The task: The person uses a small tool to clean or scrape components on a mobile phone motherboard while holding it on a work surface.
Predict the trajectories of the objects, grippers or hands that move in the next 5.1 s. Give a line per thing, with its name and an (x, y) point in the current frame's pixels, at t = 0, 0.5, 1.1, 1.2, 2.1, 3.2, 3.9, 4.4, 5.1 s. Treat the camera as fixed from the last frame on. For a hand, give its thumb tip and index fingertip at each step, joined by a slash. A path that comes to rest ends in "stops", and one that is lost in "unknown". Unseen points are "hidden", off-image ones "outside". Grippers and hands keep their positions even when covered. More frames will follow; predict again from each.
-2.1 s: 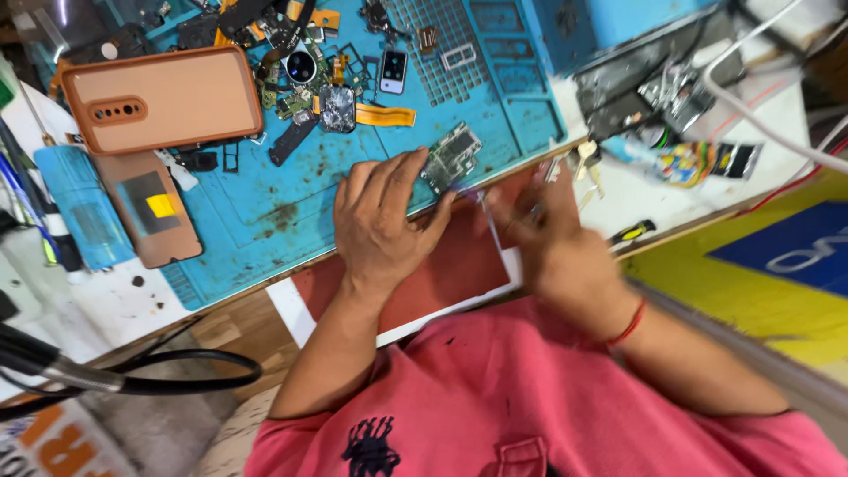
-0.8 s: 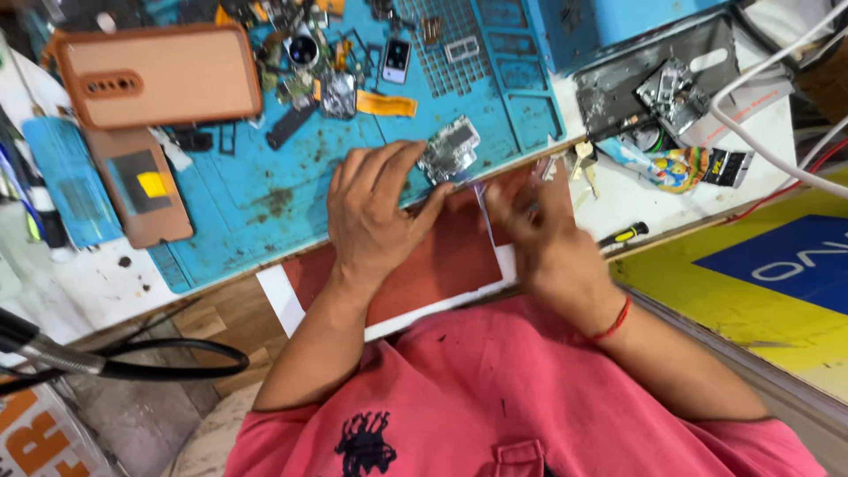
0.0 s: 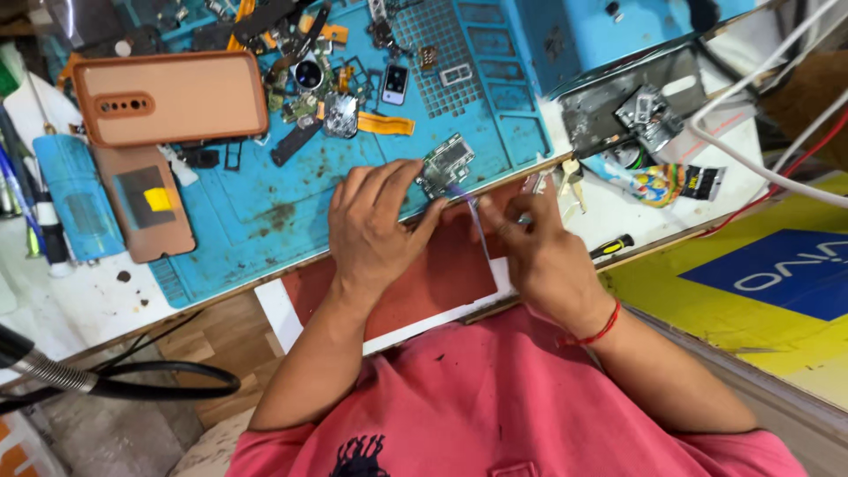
purple toothbrush: (476, 200) (484, 194) (500, 190) (491, 171) (480, 192) (476, 179) (481, 175) (484, 182) (424, 218)
left hand: (439, 199)/(417, 163) (435, 197)/(415, 166) (433, 198)/(413, 165) (433, 202)/(414, 168) (431, 203)/(410, 173) (432, 210)/(413, 176) (429, 201)/(410, 175) (436, 201)/(416, 174) (442, 246)/(426, 216)
right hand: (520, 242)/(484, 200) (524, 235)/(489, 191) (537, 228)/(503, 186) (521, 211)/(496, 170) (517, 237)/(483, 194) (519, 228)/(481, 178) (518, 220)/(485, 174) (523, 228)/(489, 183) (456, 266)/(442, 222)

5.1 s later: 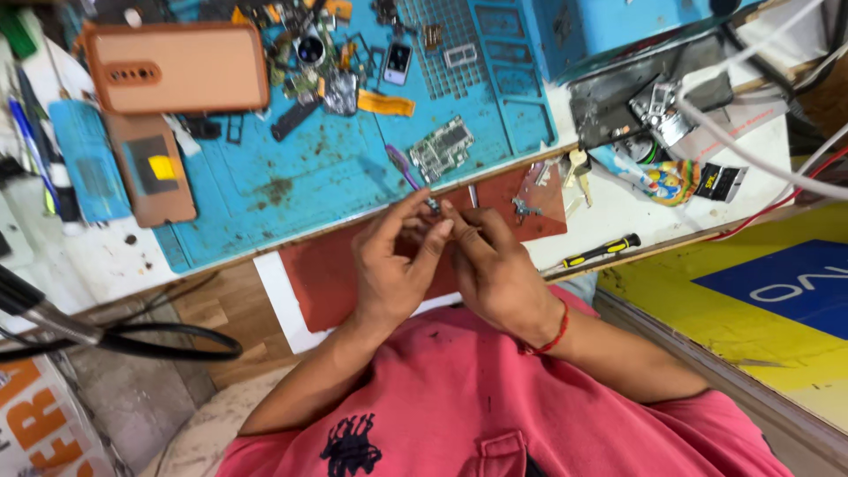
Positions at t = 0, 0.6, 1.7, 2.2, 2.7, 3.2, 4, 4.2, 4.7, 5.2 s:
purple toothbrush: (427, 197) (457, 242) (421, 186) (426, 208) (417, 194) (424, 194) (375, 173) (390, 165) (377, 163) (382, 161)
left hand: (444, 228)/(429, 196) (453, 254)/(452, 235) (414, 217)/(413, 193) (422, 238)/(418, 210) (407, 225)/(411, 198) (413, 227)/(419, 201) (354, 192)/(369, 174) (366, 187)/(385, 170) (350, 181)/(369, 165) (355, 182)/(379, 160)
right hand: (457, 248)/(444, 202) (468, 197)/(458, 159) (475, 164)/(462, 126) (468, 153)/(466, 117) (473, 156)/(463, 123) (476, 151)/(466, 121) (479, 158)/(469, 127) (479, 159)/(467, 132) (477, 154)/(466, 124) (482, 156)/(474, 128)

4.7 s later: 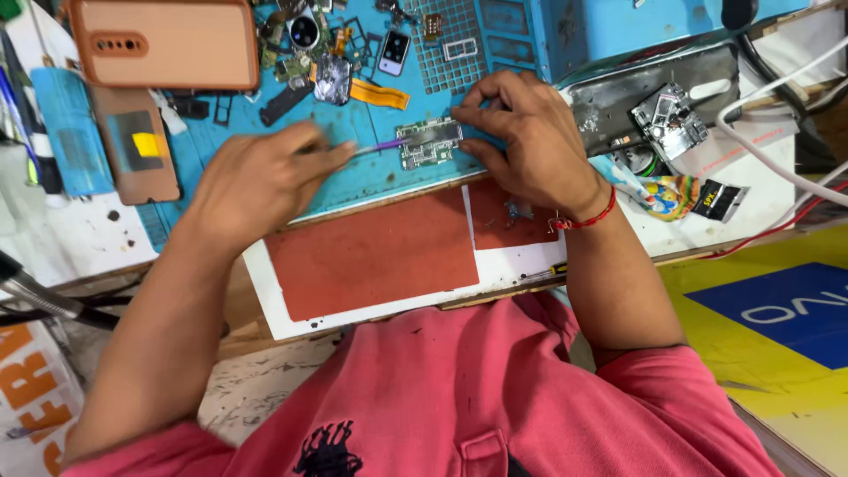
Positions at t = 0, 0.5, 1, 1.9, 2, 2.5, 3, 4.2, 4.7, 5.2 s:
purple toothbrush: (358, 151) (364, 149) (391, 144) (366, 171) (376, 180) (405, 195) (381, 186) (377, 198) (385, 182) (387, 202)
phone motherboard: (429, 142) (434, 143) (436, 137) (433, 149) (431, 143) (429, 141) (424, 141) (399, 134) stops
left hand: (329, 168)/(349, 153) (334, 169)/(361, 148) (361, 167)/(379, 148) (344, 200)/(358, 179) (347, 214)/(371, 182) (378, 230)/(395, 198) (375, 213)/(376, 188) (368, 228)/(371, 200) (368, 223)/(376, 188) (365, 238)/(379, 204)
right hand: (465, 150)/(455, 117) (471, 152)/(464, 121) (472, 146)/(461, 113) (470, 153)/(459, 124) (468, 151)/(457, 119) (468, 147)/(456, 114) (461, 156)/(462, 127) (425, 169)/(443, 149) (442, 177)/(443, 153) (460, 159)/(449, 141)

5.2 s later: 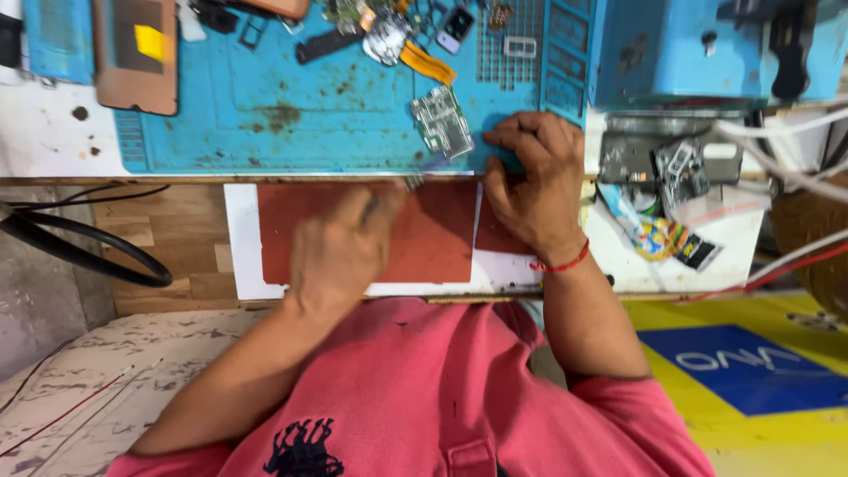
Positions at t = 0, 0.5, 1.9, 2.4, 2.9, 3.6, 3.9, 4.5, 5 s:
purple toothbrush: (408, 184) (396, 154) (405, 177) (417, 146) (415, 182) (411, 159) (411, 171) (404, 168) (421, 199)
phone motherboard: (443, 123) (443, 123) (461, 125) (462, 124) (463, 128) (464, 137) (465, 135) (465, 126) (475, 134)
left hand: (375, 215)/(400, 183) (368, 191)/(385, 161) (371, 206)/(400, 183) (396, 178)/(405, 159) (383, 213)/(407, 180) (379, 200)/(400, 165) (381, 215)/(407, 181) (372, 206)/(395, 175) (394, 225)/(418, 191)
right hand: (493, 162)/(491, 142) (500, 164)/(494, 141) (483, 161)/(485, 91) (476, 171)/(492, 100) (491, 170)/(490, 104) (514, 159)/(494, 116) (520, 161)/(499, 111) (518, 153)/(497, 105) (520, 163)/(502, 110)

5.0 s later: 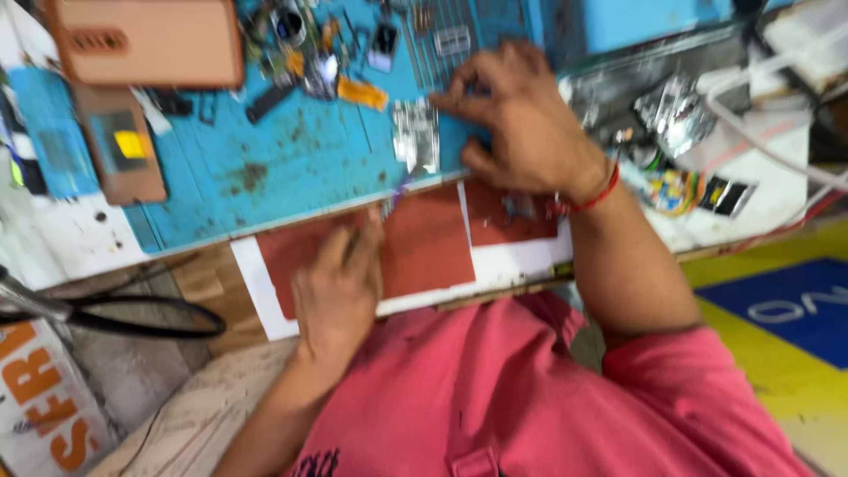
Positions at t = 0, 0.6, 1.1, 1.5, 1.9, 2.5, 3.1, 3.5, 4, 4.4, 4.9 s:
purple toothbrush: (384, 211) (381, 195) (356, 167) (384, 169) (382, 172) (379, 142) (382, 168) (365, 163) (392, 188) (378, 181) (372, 180)
left hand: (367, 241)/(377, 205) (361, 233)/(368, 185) (346, 223)/(355, 178) (359, 216)/(370, 173) (348, 205)/(361, 167) (363, 193)/(371, 156) (348, 195)/(363, 159) (344, 209)/(357, 176) (360, 215)/(369, 182) (354, 218)/(367, 186) (348, 208)/(359, 177)
right hand: (474, 149)/(436, 104) (473, 133)/(429, 87) (471, 136)/(427, 92) (434, 173)/(422, 89) (432, 156)/(423, 91) (440, 151)/(428, 83) (446, 160)/(425, 88) (449, 156)/(428, 87) (454, 158)/(426, 89) (457, 153)/(429, 87) (457, 151)/(429, 86)

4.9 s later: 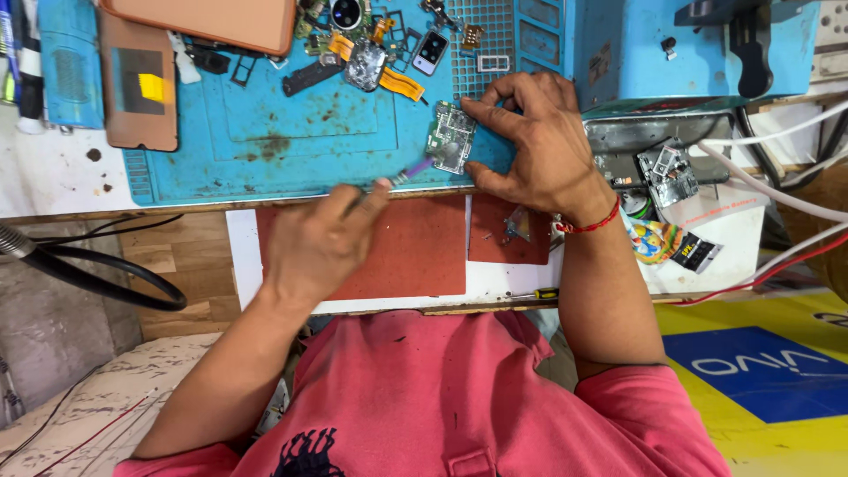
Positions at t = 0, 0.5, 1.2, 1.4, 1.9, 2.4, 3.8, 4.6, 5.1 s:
purple toothbrush: (392, 182) (387, 194) (380, 182) (376, 171) (388, 170) (404, 187) (391, 167) (370, 165) (377, 177)
right hand: (476, 172)/(465, 107) (462, 165)/(445, 96) (461, 159)/(461, 102) (468, 158)/(461, 108) (476, 161)/(457, 108) (474, 154)/(462, 100) (468, 153)/(455, 100) (471, 154)/(452, 105) (471, 156)/(453, 111)

